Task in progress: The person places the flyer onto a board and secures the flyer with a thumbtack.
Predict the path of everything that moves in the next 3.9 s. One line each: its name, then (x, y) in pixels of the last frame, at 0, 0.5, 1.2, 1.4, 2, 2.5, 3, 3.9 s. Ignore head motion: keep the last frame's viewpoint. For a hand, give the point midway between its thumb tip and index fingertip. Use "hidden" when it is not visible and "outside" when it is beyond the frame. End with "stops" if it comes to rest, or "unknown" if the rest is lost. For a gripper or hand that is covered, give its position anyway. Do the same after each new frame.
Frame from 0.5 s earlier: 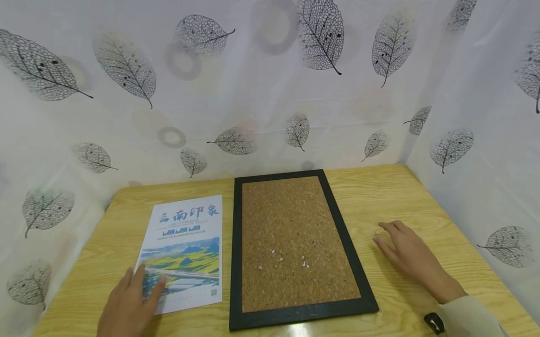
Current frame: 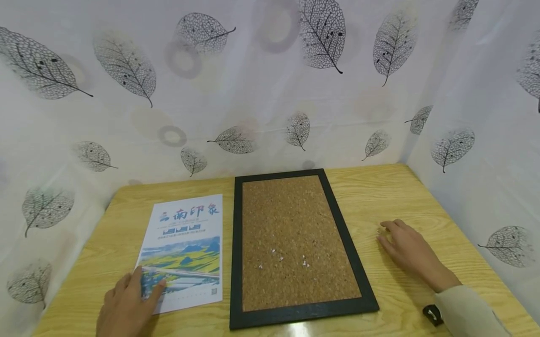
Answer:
left hand: (150, 277) (148, 283) (147, 283) (146, 280) (143, 279) (139, 276) (136, 278) (132, 271)

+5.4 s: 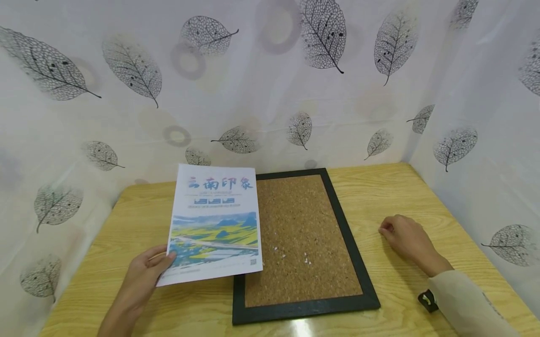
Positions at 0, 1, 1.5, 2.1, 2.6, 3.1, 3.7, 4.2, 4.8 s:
landscape travel flyer: (214, 219) (250, 217) (262, 217) (273, 219) (279, 222) (285, 227) stops
left hand: (172, 249) (210, 240) (224, 237) (237, 238) (244, 240) (252, 242) (255, 245) stops

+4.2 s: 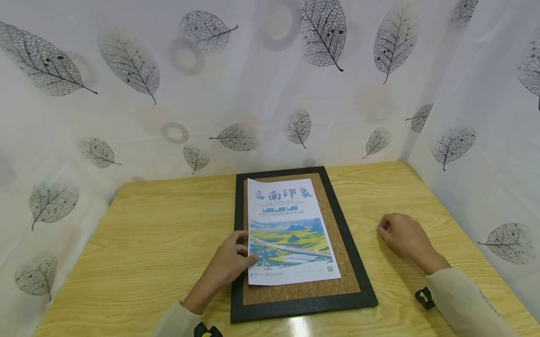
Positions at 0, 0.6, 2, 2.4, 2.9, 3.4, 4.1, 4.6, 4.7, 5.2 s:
small clear thumbtack: (378, 228) (378, 228) (354, 218) (344, 214) (331, 209) (321, 204) (310, 199) (301, 198) (300, 198) (293, 195)
left hand: (253, 244) (253, 245) (240, 248) stops
right hand: (379, 230) (380, 230) (355, 220) (346, 215) (331, 212) (322, 206) (310, 200) (301, 198) (299, 197) (293, 194)

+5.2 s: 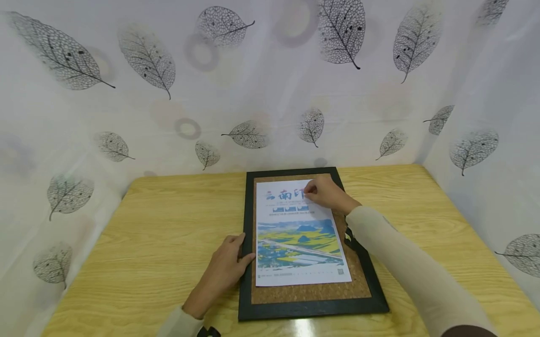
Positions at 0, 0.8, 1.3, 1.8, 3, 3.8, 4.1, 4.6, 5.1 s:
small clear thumbtack: (305, 195) (300, 191) (298, 190) (298, 189) (295, 187) stops
right hand: (304, 194) (300, 190) (298, 190) (298, 189) (296, 185) stops

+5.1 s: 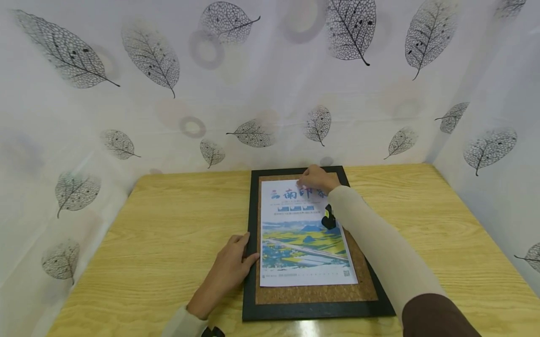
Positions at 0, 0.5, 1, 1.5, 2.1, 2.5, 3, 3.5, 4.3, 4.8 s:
right hand: (298, 184) (298, 185) (300, 181) (301, 182) (301, 183) (302, 184) (301, 183) (302, 183) (301, 181) (315, 173)

